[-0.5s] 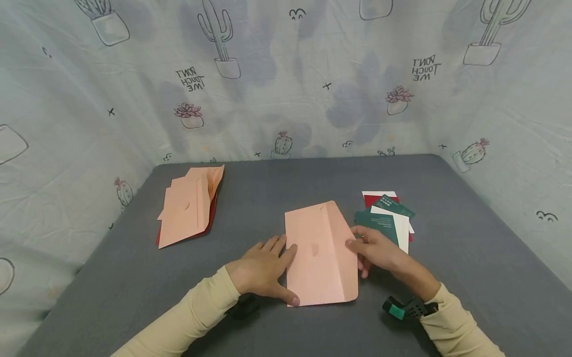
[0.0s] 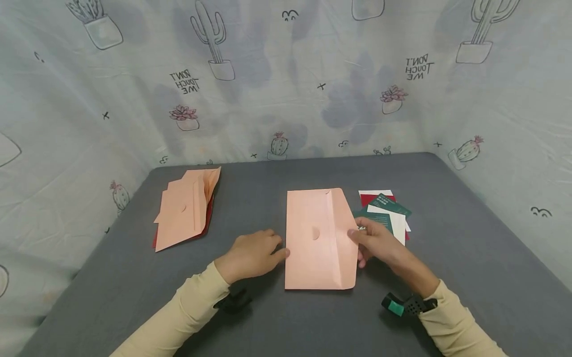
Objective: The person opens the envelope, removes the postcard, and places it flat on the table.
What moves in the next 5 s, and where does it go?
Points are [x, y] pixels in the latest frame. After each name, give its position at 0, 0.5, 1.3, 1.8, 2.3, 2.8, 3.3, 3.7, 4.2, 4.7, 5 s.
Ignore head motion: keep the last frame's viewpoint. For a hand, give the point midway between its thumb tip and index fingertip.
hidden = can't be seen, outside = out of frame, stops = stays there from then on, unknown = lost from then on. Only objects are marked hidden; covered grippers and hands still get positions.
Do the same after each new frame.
pink paper envelope: [319, 239] [318, 233] [296, 218] [273, 196] [248, 186] [213, 191] [187, 197] [178, 203] [177, 210] [181, 214] [183, 216]
left hand: [282, 256] [281, 252] [261, 221] [232, 203] [204, 200] [172, 211] [151, 218] [142, 223] [142, 231] [146, 233] [149, 235]
right hand: [344, 232] [343, 230] [341, 232] [343, 235] [340, 240] [338, 242] stops

